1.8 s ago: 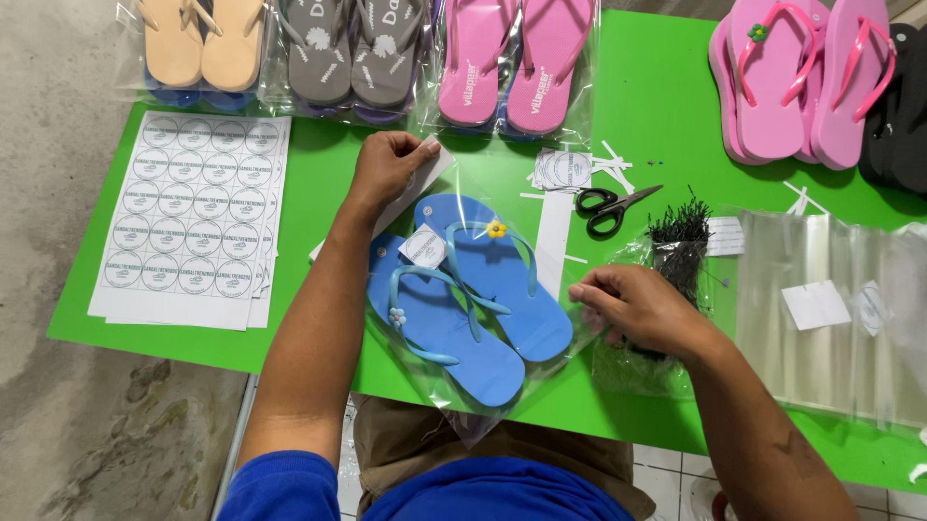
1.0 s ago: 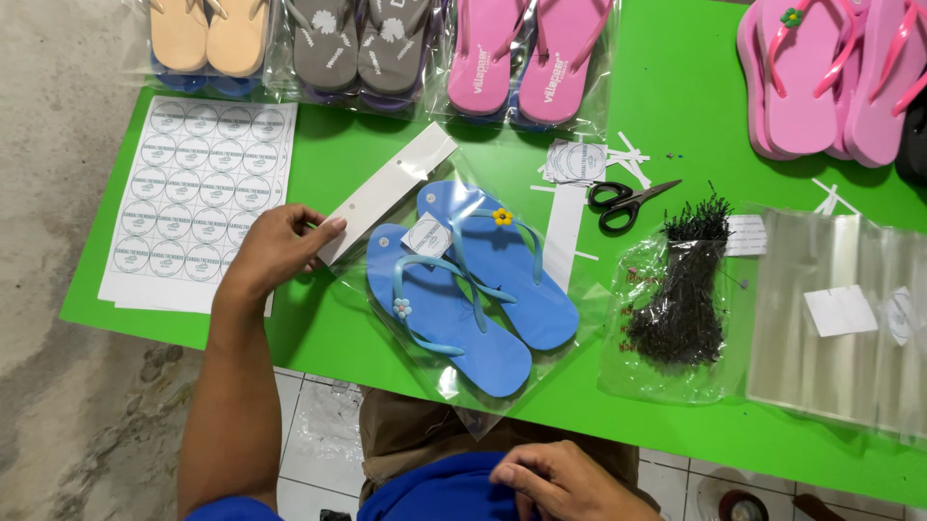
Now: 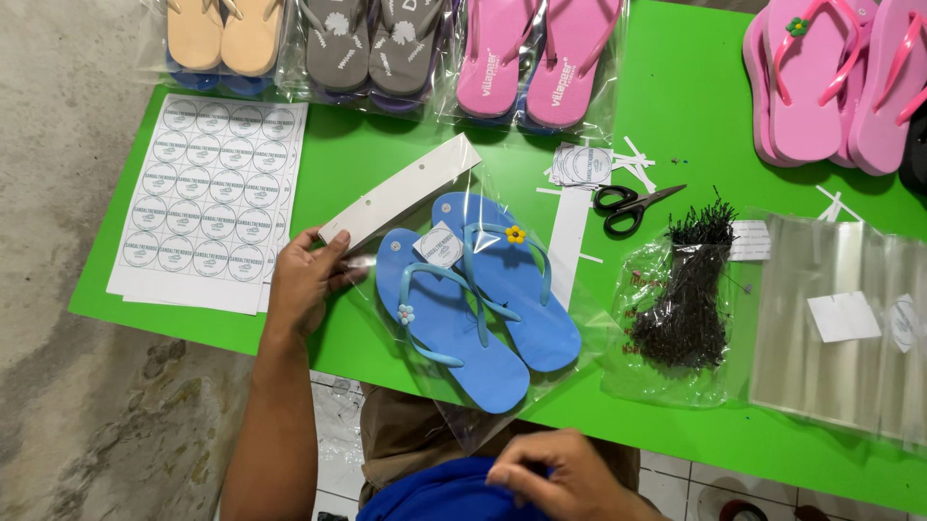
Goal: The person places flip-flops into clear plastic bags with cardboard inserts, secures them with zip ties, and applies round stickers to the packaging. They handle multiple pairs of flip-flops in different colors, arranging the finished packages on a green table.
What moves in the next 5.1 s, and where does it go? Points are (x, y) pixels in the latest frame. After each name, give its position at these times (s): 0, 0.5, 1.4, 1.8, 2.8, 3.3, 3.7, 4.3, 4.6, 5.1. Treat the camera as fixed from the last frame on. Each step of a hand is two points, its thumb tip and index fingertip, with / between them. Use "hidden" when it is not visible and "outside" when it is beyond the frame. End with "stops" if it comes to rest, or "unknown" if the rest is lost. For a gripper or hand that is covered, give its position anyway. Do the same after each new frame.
bagged blue flip-flops: (469, 289) (471, 295) (422, 317) (424, 323) (335, 296) (104, 280) (150, 136) outside outside outside
left hand: (341, 235)/(339, 227) (372, 332)/(375, 321) (360, 415)/(370, 389) (384, 400)/(389, 380) (347, 400)/(329, 374) (189, 376)/(165, 360) (210, 247)/(200, 238) (209, 23)/(209, 31) (189, 14)/(198, 30) (199, 84)/(150, 88)
right hand: (500, 469)/(498, 475) (571, 311)/(593, 297) (465, 407)/(488, 404) (467, 418)/(490, 416) (516, 411)/(521, 407) (514, 406)/(519, 403) (514, 405)/(521, 402) (518, 402)/(527, 404) (521, 403)/(531, 405) (523, 409)/(531, 411)

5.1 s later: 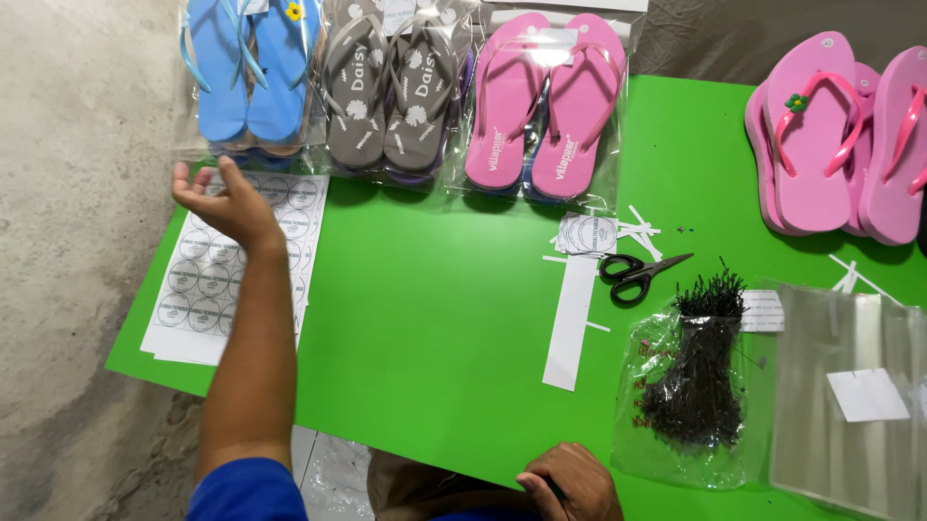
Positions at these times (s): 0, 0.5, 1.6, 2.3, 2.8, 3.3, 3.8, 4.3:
left hand: (224, 157)/(182, 161) (455, 219)/(430, 195) (514, 235)/(510, 234) (519, 236)/(513, 234) stops
right hand: (520, 474)/(529, 475) (491, 404)/(510, 396) (478, 366)/(505, 366) stops

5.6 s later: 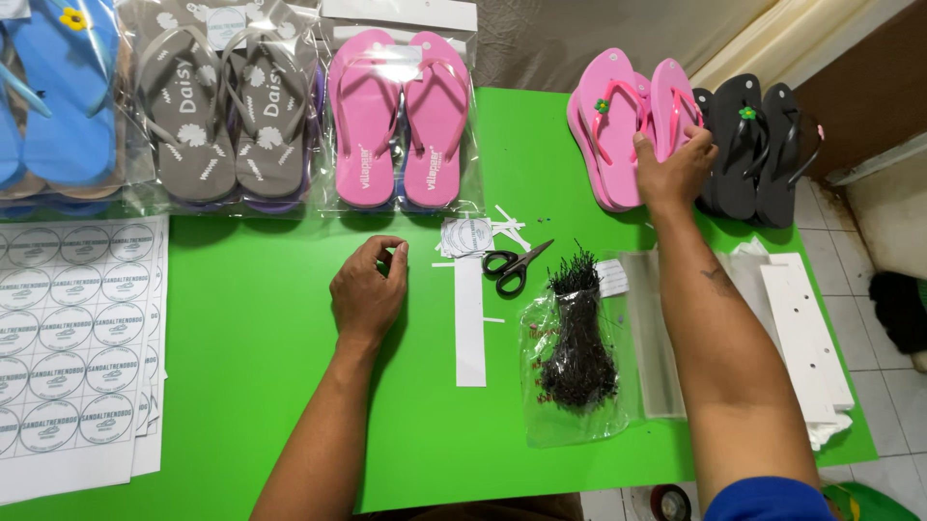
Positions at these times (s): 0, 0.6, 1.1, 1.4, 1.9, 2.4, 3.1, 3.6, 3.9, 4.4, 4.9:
pink flip-flop with green flower: (616, 127) (627, 128) (669, 89) (637, 131) (367, 352) (356, 364) (376, 350) (366, 354) (353, 348) (388, 398) (388, 398)
pink flip-flop with pale pink flower: (675, 110) (677, 102) (713, 62) (663, 143) (431, 300) (421, 331) (427, 325) (426, 330) (424, 331) stops
left hand: (402, 247)/(396, 246) (402, 245)/(394, 245) (399, 244)/(393, 245) (402, 245)/(396, 245) (288, 216)/(351, 225) (267, 239)/(274, 268) (312, 256)/(323, 274) (332, 266)/(323, 264) (319, 255)/(306, 254) (386, 286)/(385, 276) (382, 282)/(388, 287)
right hand: (637, 138)/(690, 129) (649, 138)/(671, 133) (694, 96)/(704, 109) (635, 135)/(634, 134) (405, 343)/(428, 341) (443, 326)/(470, 294) (433, 335)/(460, 293) (431, 335)/(458, 295) (443, 313)/(463, 304) (450, 336)/(473, 316) (440, 344)/(472, 316)

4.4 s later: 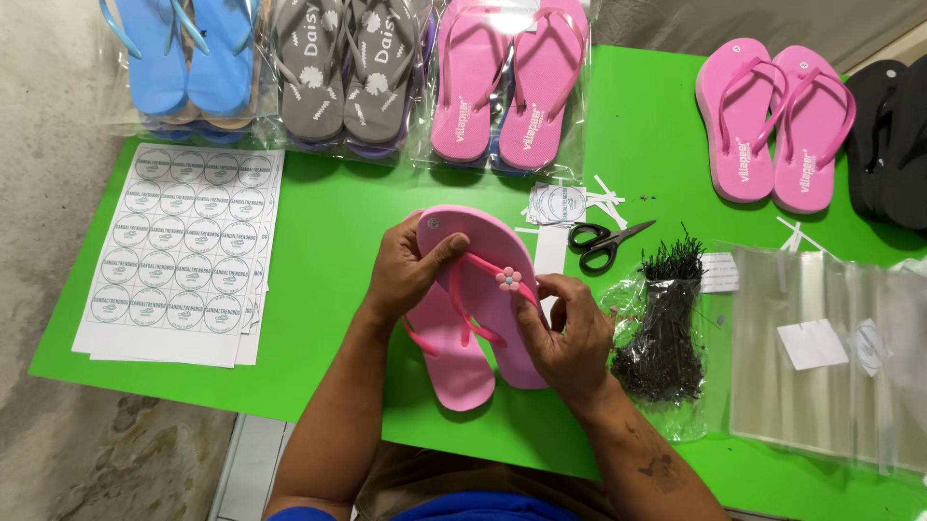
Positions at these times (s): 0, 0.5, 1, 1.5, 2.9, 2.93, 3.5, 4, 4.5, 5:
pink flip-flop with green flower: (448, 340) (448, 340) (448, 340) (443, 315) (410, 284) (410, 285) (427, 306) (427, 306) (427, 306) (428, 287)
pink flip-flop with pale pink flower: (491, 294) (488, 293) (484, 291) (562, 277) (500, 300) (501, 300) (506, 292) (499, 288) (497, 289) (498, 278)
left hand: (463, 239)/(464, 231) (461, 235)/(466, 242) (457, 229)/(463, 237) (430, 247)/(396, 241) (381, 190)/(372, 208) (383, 191)/(374, 208) (457, 236)/(470, 227) (470, 236)/(477, 247) (463, 235)/(471, 247) (420, 222)/(385, 207)
right hand: (516, 297)/(542, 282) (506, 303)/(542, 281) (494, 310)/(537, 269) (561, 273)/(548, 266) (517, 286)/(545, 265) (520, 283)/(544, 268) (545, 282)/(555, 275) (527, 283)/(552, 269) (513, 293)/(537, 264) (506, 280)/(539, 245)

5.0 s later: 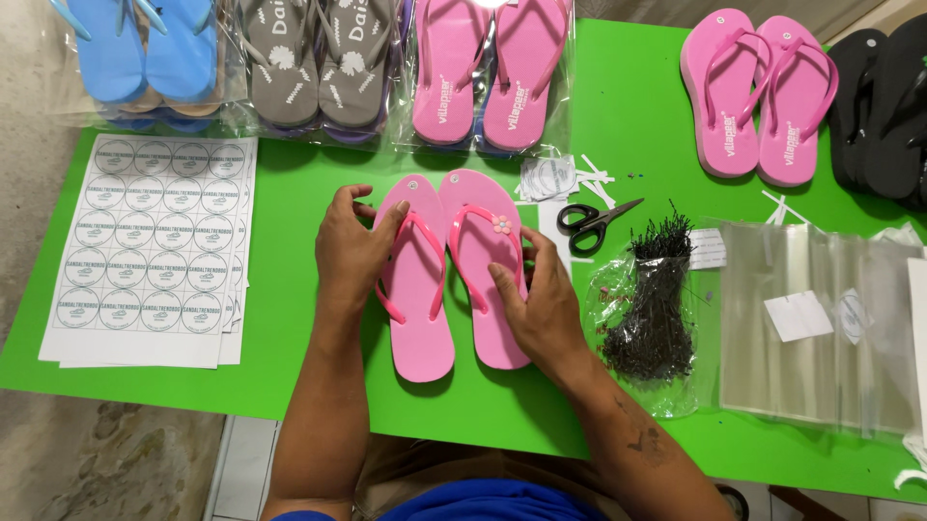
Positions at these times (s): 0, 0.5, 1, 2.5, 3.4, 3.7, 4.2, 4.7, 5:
pink flip-flop with green flower: (414, 278) (430, 287) (432, 279) (442, 272) stops
pink flip-flop with pale pink flower: (485, 266) (488, 267) (489, 268) (512, 264) stops
thin black zip tie: hidden hidden hidden hidden (695, 220) (718, 222) (731, 225) (721, 231) (731, 236)
left hand: (403, 211)/(366, 196) (429, 216)/(415, 199) (422, 235)/(419, 191) (593, 324)/(608, 273) (696, 379)/(692, 321) (687, 375)/(698, 320) (690, 369)/(692, 317) stops
right hand: (494, 268)/(527, 231) (484, 296)/(504, 251) (485, 292)/(520, 244) (619, 254)/(626, 233) (692, 224)/(701, 220) (717, 225)/(723, 221) (742, 224)/(745, 222) (733, 227)/(735, 224) (757, 232)/(757, 233)

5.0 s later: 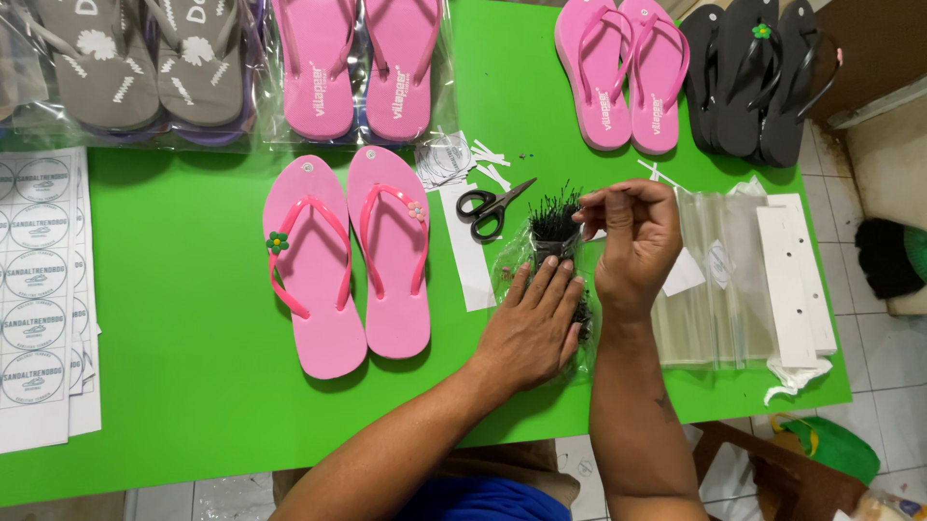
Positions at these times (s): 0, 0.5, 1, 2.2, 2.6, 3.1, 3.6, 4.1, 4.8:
thin black zip tie: (597, 198) (648, 201) (547, 219) (513, 234) (499, 230) (532, 213) (545, 209) (510, 218) (501, 224)
left hand: (577, 328)/(573, 276) (579, 327)/(582, 275) (499, 238)/(501, 221) (470, 234)/(475, 258) (448, 221)/(461, 241) (469, 230)/(463, 210) (463, 229)/(454, 213) (469, 229)/(460, 212) (472, 232)/(461, 212)
right hand: (618, 193)/(618, 193) (681, 198)/(684, 199) (581, 209)/(574, 205) (558, 238)/(547, 236) (534, 231)/(530, 230) (564, 211)/(561, 208) (586, 209)/(586, 207) (532, 226)/(531, 220) (519, 231)/(515, 226)

